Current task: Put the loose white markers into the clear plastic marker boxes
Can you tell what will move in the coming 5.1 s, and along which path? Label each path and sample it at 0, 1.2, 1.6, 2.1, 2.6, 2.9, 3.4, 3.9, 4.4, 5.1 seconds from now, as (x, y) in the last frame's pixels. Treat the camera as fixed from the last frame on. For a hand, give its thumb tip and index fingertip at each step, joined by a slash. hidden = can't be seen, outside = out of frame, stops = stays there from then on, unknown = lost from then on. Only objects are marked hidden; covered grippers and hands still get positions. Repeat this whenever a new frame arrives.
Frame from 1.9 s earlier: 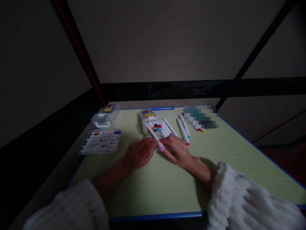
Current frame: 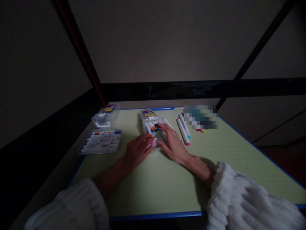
white marker with pink cap: (150, 133) (149, 132) (149, 131) (149, 131) (148, 130) (148, 130) (148, 130) (148, 130) (148, 129) (148, 127)
left hand: (153, 144)/(154, 140) (152, 143)/(154, 139) (152, 142)/(154, 137) (152, 141)/(153, 137) (152, 141)/(153, 135) (151, 142)/(154, 134) (151, 142)/(154, 134) (150, 142)/(154, 134) (151, 142)/(154, 134) (147, 140)/(152, 130)
right hand: (159, 142)/(158, 129) (158, 150)/(152, 144) (157, 150)/(152, 143) (158, 150)/(152, 142) (157, 150)/(151, 142) (157, 150)/(151, 141) (157, 150)/(151, 140) (158, 150)/(150, 141) (158, 150)/(151, 142) (157, 150)/(151, 145)

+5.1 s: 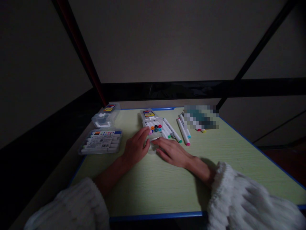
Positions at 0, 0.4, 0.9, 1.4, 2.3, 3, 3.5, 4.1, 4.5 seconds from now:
left hand: (147, 140)/(152, 130) (146, 139)/(150, 128) (147, 139)/(148, 127) (146, 139)/(149, 129) (146, 139)/(148, 127) (146, 139)/(151, 129) (151, 141)/(154, 125) (150, 139)/(151, 123) (150, 139)/(151, 125)
right hand: (158, 150)/(151, 145) (157, 151)/(155, 153) stops

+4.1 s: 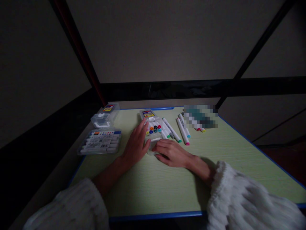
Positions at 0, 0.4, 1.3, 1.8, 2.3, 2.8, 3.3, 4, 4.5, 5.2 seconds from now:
clear plastic box filled with markers: (151, 123) (151, 124) (152, 129) (153, 131) stops
left hand: (149, 139)/(150, 123) (149, 139)/(150, 124) (148, 141)/(151, 127) (148, 143)/(153, 131) (148, 146)/(153, 135) (150, 149)/(154, 136) (151, 148)/(154, 135) (151, 146)/(155, 136) stops
right hand: (156, 156)/(153, 154) (157, 154)/(153, 153) (156, 154)/(152, 149) (156, 156)/(152, 148) (156, 156)/(152, 147) (156, 155)/(151, 145) (157, 149)/(154, 136) (156, 148)/(154, 132) stops

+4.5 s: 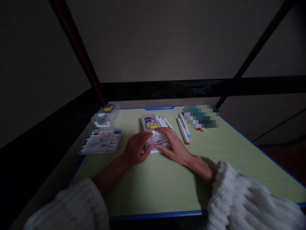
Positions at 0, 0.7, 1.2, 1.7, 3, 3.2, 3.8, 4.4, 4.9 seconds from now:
right hand: (156, 148)/(155, 132) (156, 147)/(156, 132) (156, 146)/(157, 131) (156, 147)/(159, 130) (156, 146)/(157, 138) (157, 146)/(157, 139) (158, 147)/(157, 141) (156, 146)/(157, 136) (156, 146)/(164, 136)

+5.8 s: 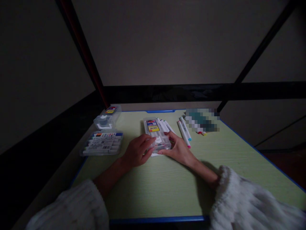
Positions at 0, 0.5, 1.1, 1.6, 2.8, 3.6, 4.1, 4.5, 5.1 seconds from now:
clear plastic box filled with markers: (156, 136) (156, 136) (156, 137) (157, 136) (156, 136) (156, 147) (156, 147) (156, 147) (154, 139)
empty clear plastic box with yellow label: (108, 118) (108, 118) (108, 117) (109, 117) (125, 111) (156, 115) (168, 130) (172, 127) (174, 118)
left hand: (153, 148)/(157, 140) (141, 137)/(143, 125) (112, 120)/(103, 114) (113, 121)/(103, 117) (126, 120)/(115, 107) (145, 135)/(135, 103) (153, 146)/(163, 113) (152, 149)/(159, 106) (151, 130)/(160, 127)
right hand: (157, 152)/(163, 141) (157, 152)/(162, 139) (156, 152)/(163, 141) (157, 152)/(163, 141) (157, 152)/(163, 140) (170, 138)/(171, 128) (173, 136)/(177, 116) (174, 136)/(182, 115) (176, 132)/(186, 113)

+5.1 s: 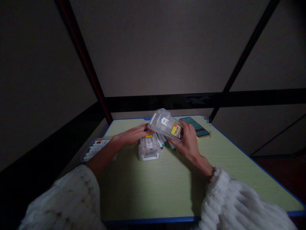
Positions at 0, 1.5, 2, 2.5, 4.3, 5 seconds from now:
clear plastic box filled with markers: (149, 144) (129, 114) hidden hidden (113, 110) (113, 110)
empty clear plastic box with yellow label: (167, 125) (169, 124) (166, 125) (165, 125) (162, 131) (160, 132)
flat clear case of white markers: (99, 149) (99, 149) (99, 149) (99, 149) (105, 144) (109, 141)
left hand: (148, 136)/(155, 133) (132, 124)/(129, 112) unknown
right hand: (169, 137)/(177, 120) (168, 137)/(178, 121) (167, 139)/(176, 123) (167, 139)/(175, 122) (165, 143)/(172, 125) (164, 143)/(170, 125)

